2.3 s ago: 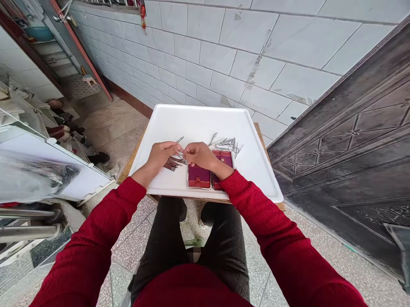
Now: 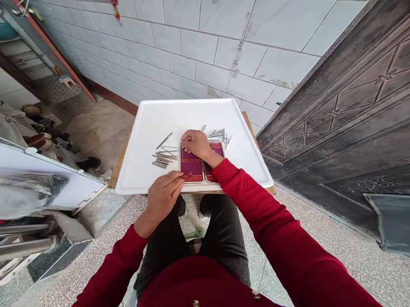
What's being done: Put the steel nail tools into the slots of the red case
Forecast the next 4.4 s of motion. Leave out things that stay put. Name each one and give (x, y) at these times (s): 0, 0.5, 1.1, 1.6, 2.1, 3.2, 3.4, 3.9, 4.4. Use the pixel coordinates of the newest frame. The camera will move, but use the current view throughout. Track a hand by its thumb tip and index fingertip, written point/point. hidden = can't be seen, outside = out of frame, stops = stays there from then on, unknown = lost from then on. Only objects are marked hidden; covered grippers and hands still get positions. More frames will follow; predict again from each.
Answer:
thin steel nail tool: (181, 147) (180, 153) (181, 158) (180, 158) (181, 158) hidden hidden hidden hidden
right hand: (182, 144)/(182, 144) (182, 146)/(182, 149) (182, 148)/(181, 152) (181, 150)/(181, 154) (181, 151)/(181, 154) (171, 159)/(169, 163) (171, 155)/(170, 159) stops

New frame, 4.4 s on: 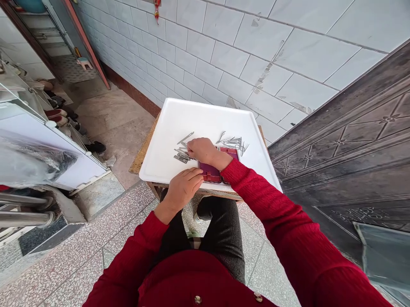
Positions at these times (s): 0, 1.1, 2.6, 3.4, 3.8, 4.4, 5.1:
thin steel nail tool: (188, 149) (196, 137) (203, 151) (202, 156) stops
right hand: (190, 151)/(190, 152) (196, 142)/(196, 134) (207, 145)/(199, 144) (206, 147)/(199, 148) (201, 147)/(197, 149) (187, 149)/(188, 150) (188, 152)/(186, 152)

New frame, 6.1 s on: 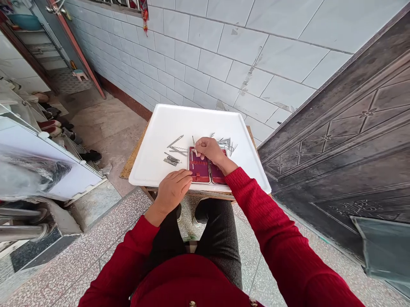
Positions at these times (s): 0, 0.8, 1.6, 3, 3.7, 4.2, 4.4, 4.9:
thin steel nail tool: (194, 144) (193, 153) (194, 159) hidden hidden hidden (193, 160) (193, 160)
thin steel nail tool: hidden hidden hidden hidden hidden (169, 148) (169, 142) (197, 149)
right hand: (193, 150)/(195, 147) (195, 150)/(191, 146) (197, 150)/(192, 152) (181, 152)/(180, 157) (175, 151)/(174, 151) (173, 148)/(172, 150) (172, 142)/(172, 143) (195, 144)/(197, 140)

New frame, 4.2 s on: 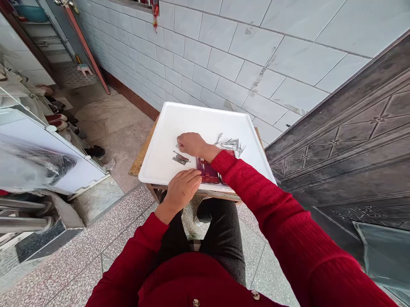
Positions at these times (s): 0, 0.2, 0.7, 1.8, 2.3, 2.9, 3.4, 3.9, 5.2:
thin steel nail tool: (179, 146) (179, 140) (205, 149) (203, 155) (203, 158) stops
thin steel nail tool: hidden hidden (193, 149) (193, 149) (193, 149) (193, 149) (193, 150) (193, 142) (206, 155)
right hand: (182, 146)/(180, 148) (181, 140)/(182, 141) (204, 143)/(206, 140) (207, 149)/(203, 150) (205, 148)/(202, 151) (191, 143)/(194, 145) (193, 145)/(194, 146) (193, 142)/(194, 145) (206, 145)/(206, 149)

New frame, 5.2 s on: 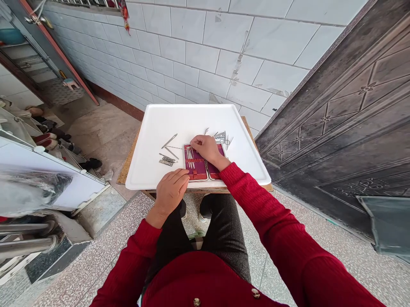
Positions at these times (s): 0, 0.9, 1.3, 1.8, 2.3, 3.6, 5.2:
thin steel nail tool: (174, 148) (174, 148) (174, 148) (172, 137) (193, 145) (195, 157) hidden
right hand: (192, 144)/(192, 148) (185, 143)/(185, 147) (178, 149)/(175, 145) (174, 144)/(175, 144) (194, 149)/(188, 139) (195, 149)/(193, 153) (171, 156)/(168, 150)

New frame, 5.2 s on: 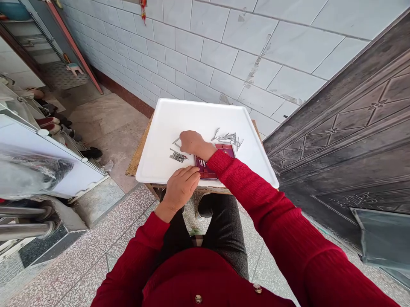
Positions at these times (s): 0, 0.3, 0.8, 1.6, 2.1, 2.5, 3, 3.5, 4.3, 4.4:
flat steel nail tool: (179, 148) (180, 148) (204, 144) (208, 149) (208, 153) (207, 156) hidden hidden hidden hidden
right hand: (180, 151)/(177, 145) (182, 152)/(180, 147) (203, 147)/(203, 141) (207, 144)/(203, 141) (209, 145)/(203, 146) (208, 145)/(203, 144) (179, 149)/(177, 146) (176, 151)/(175, 146) (181, 149)/(177, 147) (182, 150)/(178, 148)

